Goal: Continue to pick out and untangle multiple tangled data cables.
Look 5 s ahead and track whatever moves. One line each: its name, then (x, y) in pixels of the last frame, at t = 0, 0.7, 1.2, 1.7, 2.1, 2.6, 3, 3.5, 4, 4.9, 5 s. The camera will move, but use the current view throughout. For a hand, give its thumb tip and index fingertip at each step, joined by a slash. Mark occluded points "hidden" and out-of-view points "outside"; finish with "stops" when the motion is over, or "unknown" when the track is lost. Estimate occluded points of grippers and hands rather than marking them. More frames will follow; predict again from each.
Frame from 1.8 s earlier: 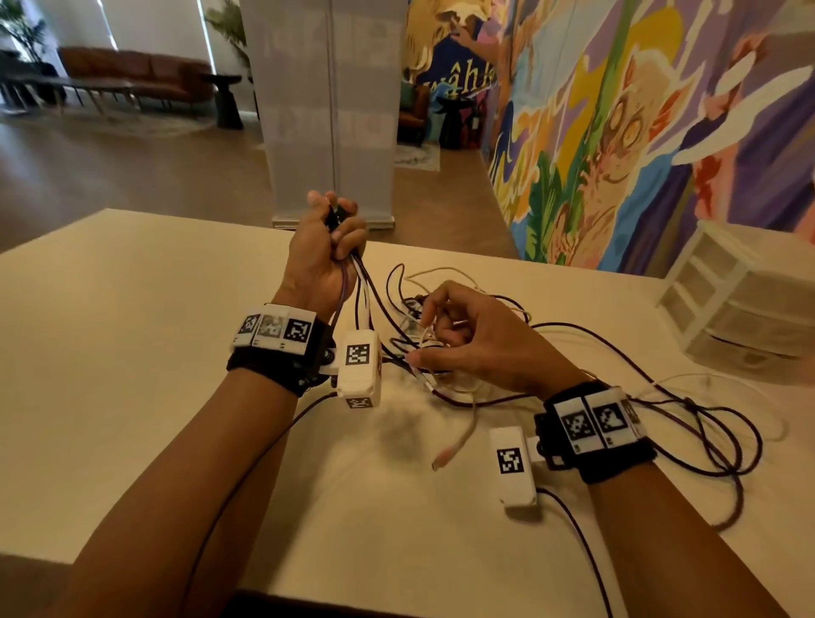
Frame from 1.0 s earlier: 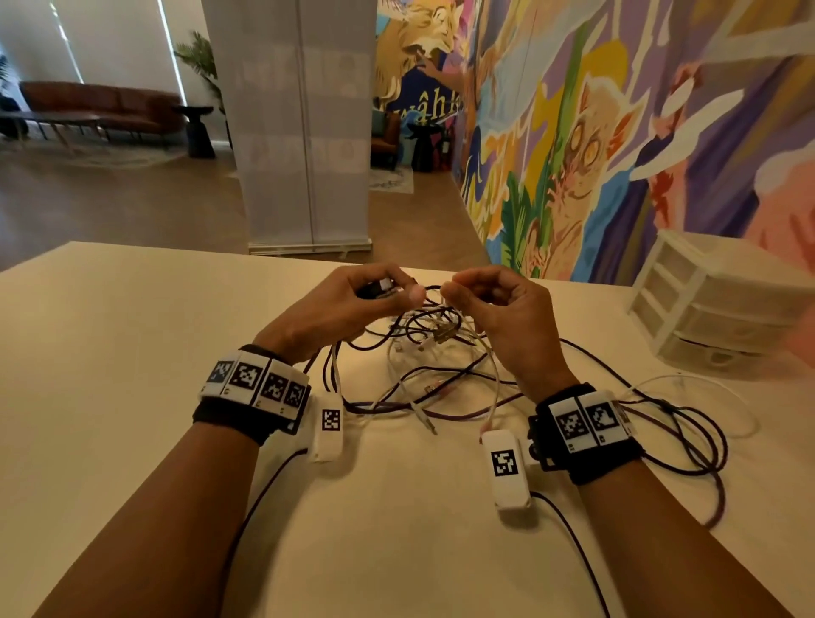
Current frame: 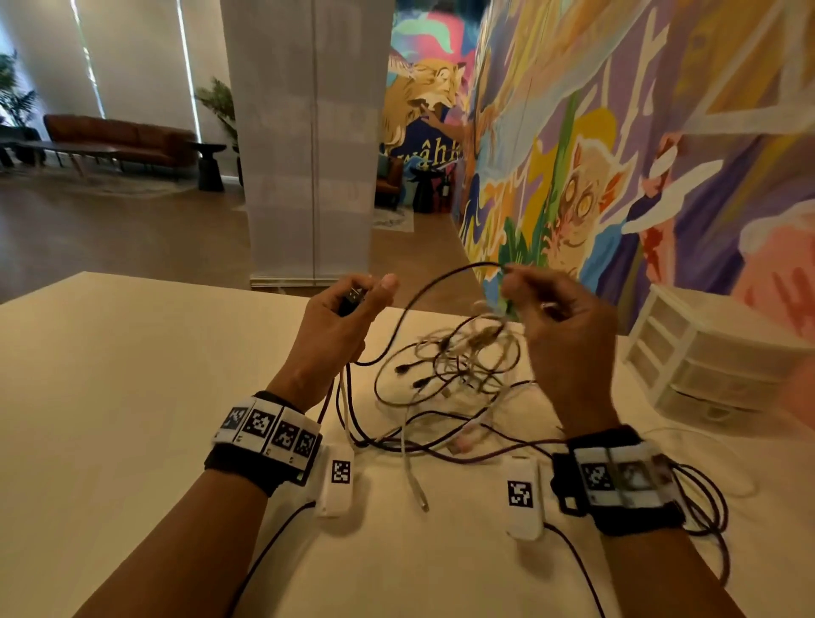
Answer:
tangled bunch of data cables: (439, 376) (435, 379) (427, 388) (419, 389) (420, 380) (414, 376) (409, 378) (409, 373) (422, 373) (405, 391) (412, 393)
left hand: (386, 280)/(387, 303) (416, 315)/(420, 299) (426, 316)/(427, 314) (397, 309)/(398, 301) (378, 298)/(381, 289) (342, 275)/(343, 264) (350, 275)/(359, 272) (345, 271)/(354, 264) (361, 270)/(365, 261) (399, 290)/(407, 301) (387, 279)/(400, 294)
right hand: (508, 287)/(506, 272) (437, 264)/(454, 245) (430, 286)/(449, 273) (451, 348)/(446, 337) (473, 353)/(475, 340) (524, 350)/(513, 334) (452, 343)/(467, 337) (487, 314)/(490, 318) (527, 228)/(530, 223) (450, 391)/(441, 379) (466, 346)/(458, 335)

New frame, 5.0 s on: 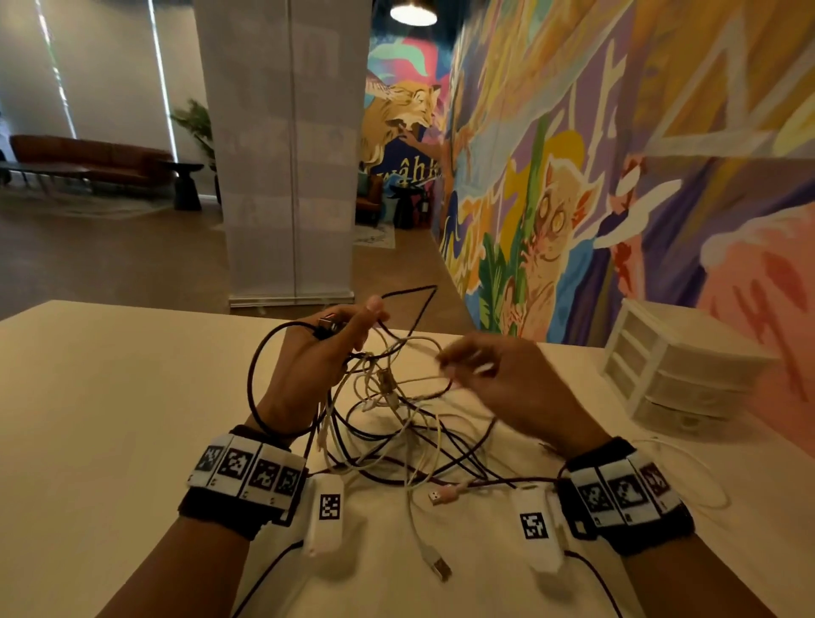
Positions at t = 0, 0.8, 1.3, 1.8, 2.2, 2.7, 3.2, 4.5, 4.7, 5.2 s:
tangled bunch of data cables: (395, 418) (395, 426) (381, 420) (396, 426) (401, 406) (418, 413) (409, 425) (408, 420) (414, 429) (412, 441)
left hand: (367, 305)/(380, 319) (343, 286)/(372, 324) (289, 270)/(325, 320) (318, 280)/(338, 327) (354, 299)/(356, 313) (388, 325)/(390, 314) (398, 306)/(396, 306) (365, 295)/(378, 316) (343, 290)/(360, 312) (320, 267)/(328, 310)
right hand: (447, 368)/(439, 357) (403, 357)/(394, 346) (385, 360)/(381, 344) (394, 374)/(407, 387) (413, 271)/(418, 285) (474, 159)/(470, 177) (423, 194)/(409, 215) (574, 133)/(556, 138) (641, 160)/(623, 159) (655, 315)/(685, 298)

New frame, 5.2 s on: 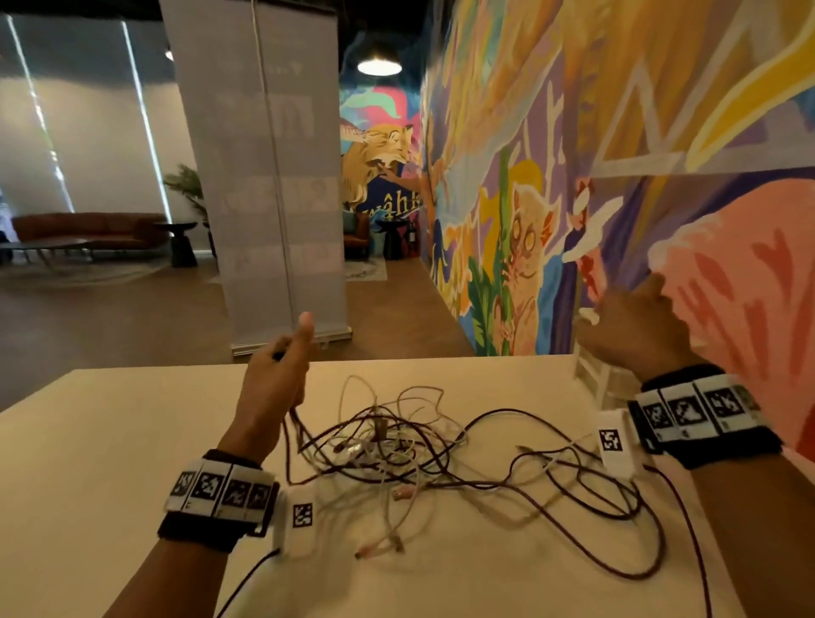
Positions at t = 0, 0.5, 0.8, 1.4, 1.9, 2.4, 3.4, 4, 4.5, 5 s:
tangled bunch of data cables: (395, 452) (365, 432) (370, 434) (458, 447) (489, 421) (453, 440) (411, 409) (390, 413) (383, 406) (397, 417)
left hand: (305, 319)/(317, 351) (329, 252)/(339, 238) (336, 197)/(341, 193) (124, 144)/(116, 122) (118, 200)/(111, 178) (471, 323)/(448, 314) (273, 190)/(279, 224) (277, 182)/(281, 219) (169, 168)/(181, 205) (331, 185)/(339, 220)
right hand: (583, 324)/(608, 307) (328, 440)/(345, 343) (327, 364)/(324, 370) (448, 285)/(459, 312) (503, 291)/(527, 323) (450, 267)/(457, 295) (524, 346)/(517, 364) (441, 353)/(411, 347) (499, 316)/(493, 314) (507, 309)/(500, 305)

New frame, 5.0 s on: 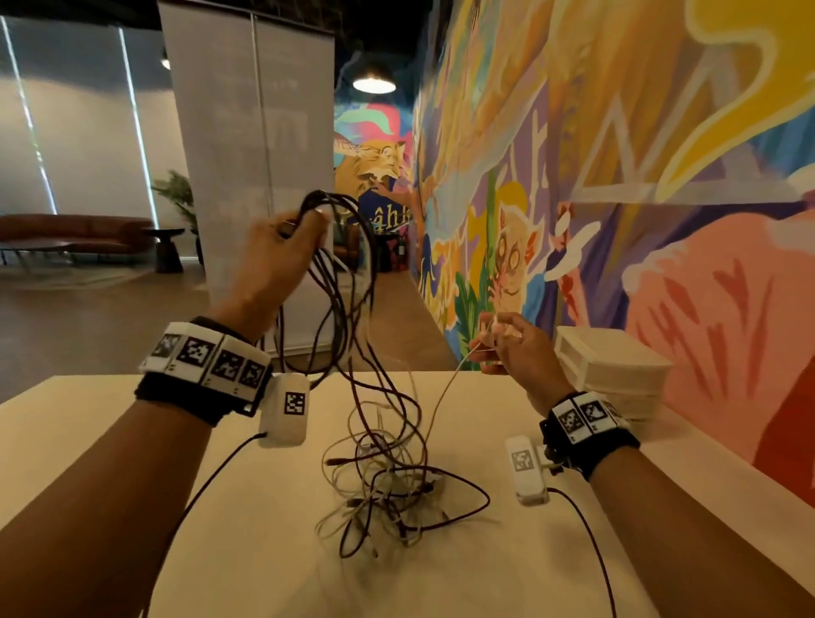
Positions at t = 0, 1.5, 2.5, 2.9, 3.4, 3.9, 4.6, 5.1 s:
tangled bunch of data cables: (379, 427) (389, 474) (391, 464) (398, 463) (397, 470) (391, 459) (389, 470) (384, 467)
left hand: (324, 207)/(330, 240) (341, 365)/(349, 379) (256, 375)/(255, 376) (252, 353)/(260, 362) (372, 368)/(375, 385) (340, 359)/(346, 377) (398, 406)/(398, 402) (382, 389)/(384, 383)
right hand: (487, 325)/(481, 322) (357, 426)/(344, 434) (437, 378)/(428, 377) (443, 369)/(447, 362) (407, 399)/(410, 390) (409, 401)/(409, 388) (409, 385)/(413, 375) (396, 416)/(391, 404)

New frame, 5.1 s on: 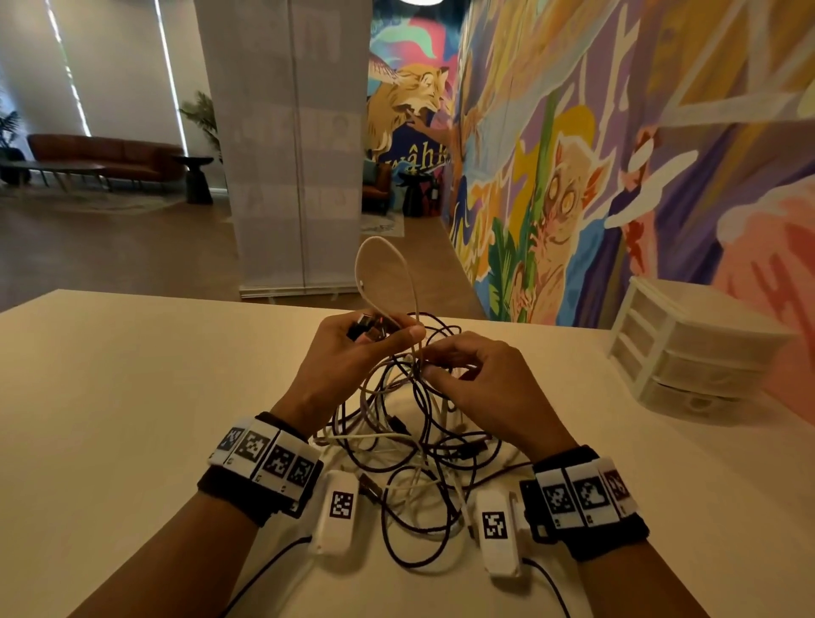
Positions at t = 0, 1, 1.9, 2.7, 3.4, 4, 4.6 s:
left hand: (412, 331)/(414, 325) (422, 333)/(419, 327) (371, 295)/(384, 308) (357, 295)/(375, 302) (347, 287)/(366, 300) (386, 296)/(376, 318) (312, 268)/(316, 305)
right hand: (427, 366)/(421, 350) (449, 342)/(451, 335) (440, 348)/(444, 337) (443, 358)/(450, 350) (464, 333)/(467, 345) (459, 331)/(472, 328) (451, 393)/(460, 387)

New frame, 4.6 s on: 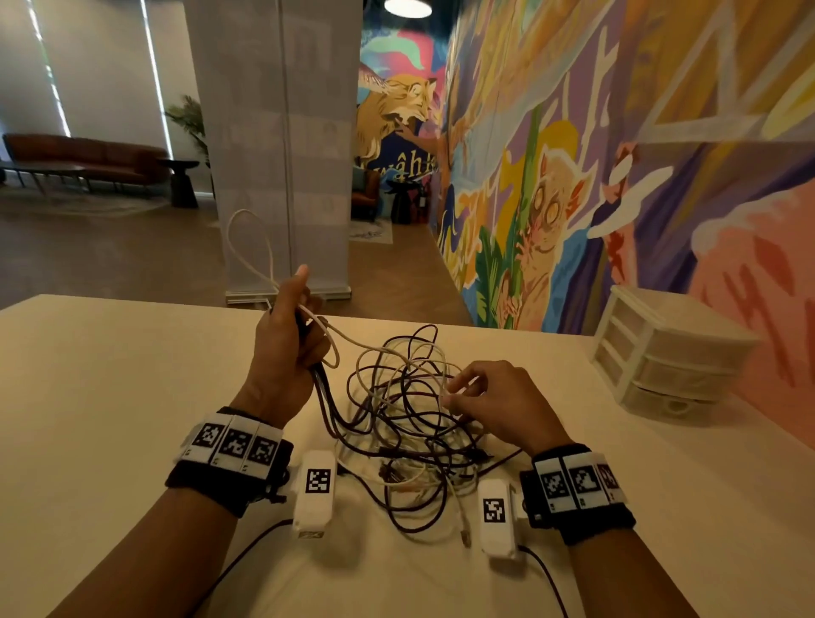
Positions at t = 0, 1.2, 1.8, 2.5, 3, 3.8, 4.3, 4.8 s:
tangled bunch of data cables: (405, 420) (407, 421) (406, 415) (381, 424) (400, 422) (415, 398) (400, 394) (443, 380)
left hand: (309, 275)/(313, 311) (305, 281)/(304, 312) (303, 281)/(304, 314) (284, 267)/(290, 306) (307, 274)/(334, 293) (384, 199)/(386, 201) outside/(291, 17) outside
right hand: (442, 398)/(451, 391) (458, 390)/(462, 385) (501, 293)/(495, 293) (384, 396)/(368, 389) (490, 306)/(477, 304) (368, 308)/(392, 202) (347, 226)/(345, 265) (405, 174)/(409, 199)

